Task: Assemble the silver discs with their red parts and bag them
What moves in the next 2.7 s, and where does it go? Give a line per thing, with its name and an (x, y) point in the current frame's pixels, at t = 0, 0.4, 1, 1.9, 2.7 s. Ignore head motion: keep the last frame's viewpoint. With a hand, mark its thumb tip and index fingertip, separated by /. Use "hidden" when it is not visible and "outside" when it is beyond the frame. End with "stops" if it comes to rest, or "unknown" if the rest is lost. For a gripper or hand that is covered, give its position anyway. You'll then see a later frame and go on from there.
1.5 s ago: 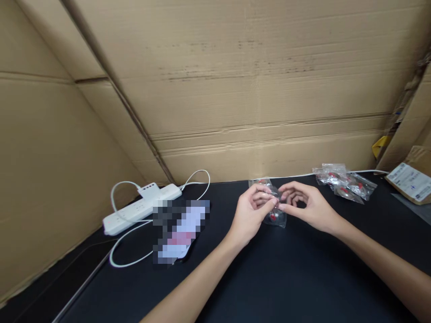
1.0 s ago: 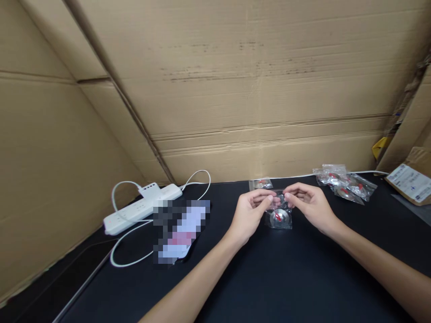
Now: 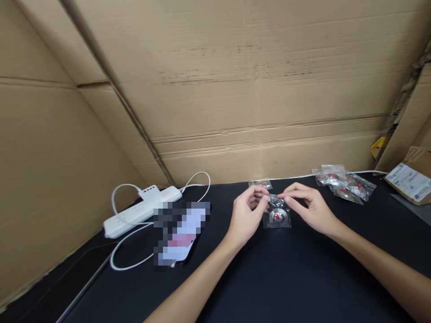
clear bag with silver disc and red part: (277, 213) (280, 214) (280, 219) (282, 229) (313, 175)
left hand: (270, 197)/(269, 196) (269, 200)/(271, 203) (277, 203)/(278, 210) (279, 210)/(279, 213) (264, 192)/(266, 193)
right hand: (285, 198)/(276, 198) (283, 196)/(281, 193) (281, 203)/(280, 208) (280, 212)/(281, 212) (314, 175)/(318, 174)

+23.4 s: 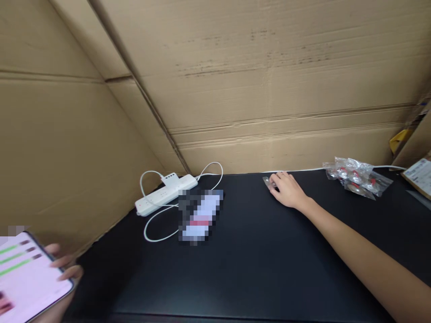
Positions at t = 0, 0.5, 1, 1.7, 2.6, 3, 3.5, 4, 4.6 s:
small clear plastic bag: (268, 182) (268, 182) (280, 196) (289, 196) (274, 182) (276, 186) (282, 184) stops
silver disc with red center: hidden hidden hidden hidden (266, 181) (273, 185) (278, 182) (285, 187) (289, 186)
right hand: (271, 186)/(272, 185) (271, 184)/(272, 185) (291, 201)/(287, 204) (294, 197)/(288, 195) (291, 192)/(289, 196) (286, 192)/(283, 190) (290, 190)/(287, 187) (289, 188)/(291, 187) (295, 185)/(295, 186)

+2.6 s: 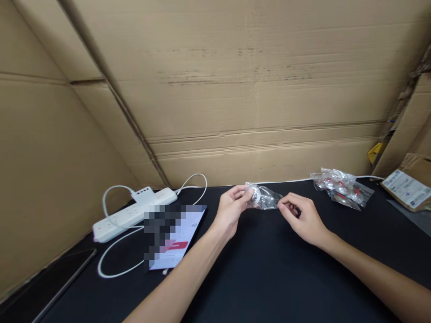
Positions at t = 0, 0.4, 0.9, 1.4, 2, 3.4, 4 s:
small clear plastic bag: (263, 196) (265, 200) (272, 199) (272, 200) (271, 199) (246, 195) (246, 195)
silver disc with red stem: hidden hidden hidden hidden (263, 199) (272, 215) (270, 203)
silver disc with red center: (255, 195) (262, 199) (267, 196) (274, 201) (278, 200) (281, 211) (289, 207)
left hand: (258, 190)/(255, 189) (261, 190)/(261, 192) (265, 195)/(260, 192) (267, 196)/(263, 198) (263, 194)/(258, 198) (281, 222)/(282, 211) (272, 206)/(274, 197)
right hand: (280, 207)/(279, 211) (275, 206)/(273, 204) (280, 204)/(276, 200) (279, 202)/(281, 200) (285, 199)/(285, 199) (279, 205)/(286, 207) (290, 197)/(288, 197)

